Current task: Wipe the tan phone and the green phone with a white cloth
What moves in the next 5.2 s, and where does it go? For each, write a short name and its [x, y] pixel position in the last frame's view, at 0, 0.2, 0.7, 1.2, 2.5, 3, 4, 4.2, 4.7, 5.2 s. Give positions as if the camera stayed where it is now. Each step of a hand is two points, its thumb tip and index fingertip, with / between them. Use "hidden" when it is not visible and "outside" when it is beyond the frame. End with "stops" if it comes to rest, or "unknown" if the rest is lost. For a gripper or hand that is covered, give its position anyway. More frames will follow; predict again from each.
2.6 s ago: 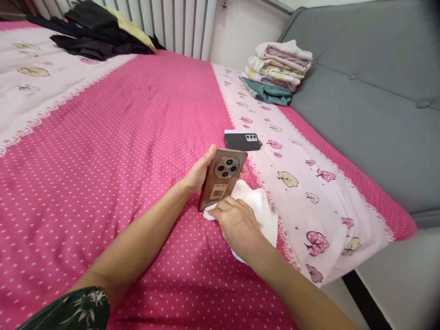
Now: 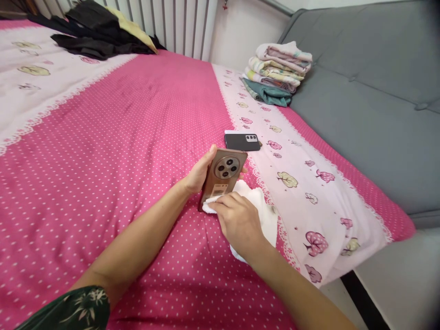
right hand: [218, 208]/[208, 209] [214, 216]/[207, 218] [214, 217]/[207, 217] [214, 218]/[207, 217] [214, 218]/[207, 218] [214, 218]/[207, 218] [214, 217]/[207, 218] [214, 217]/[207, 218] [225, 198]/[211, 192] [220, 202]/[207, 197]

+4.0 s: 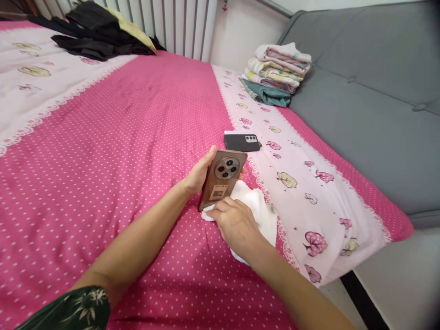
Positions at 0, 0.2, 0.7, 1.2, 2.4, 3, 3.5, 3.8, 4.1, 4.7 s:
right hand: [214, 218]/[207, 218] [214, 218]/[206, 218] [224, 199]/[211, 192] [219, 202]/[207, 197] [212, 218]/[205, 218] stops

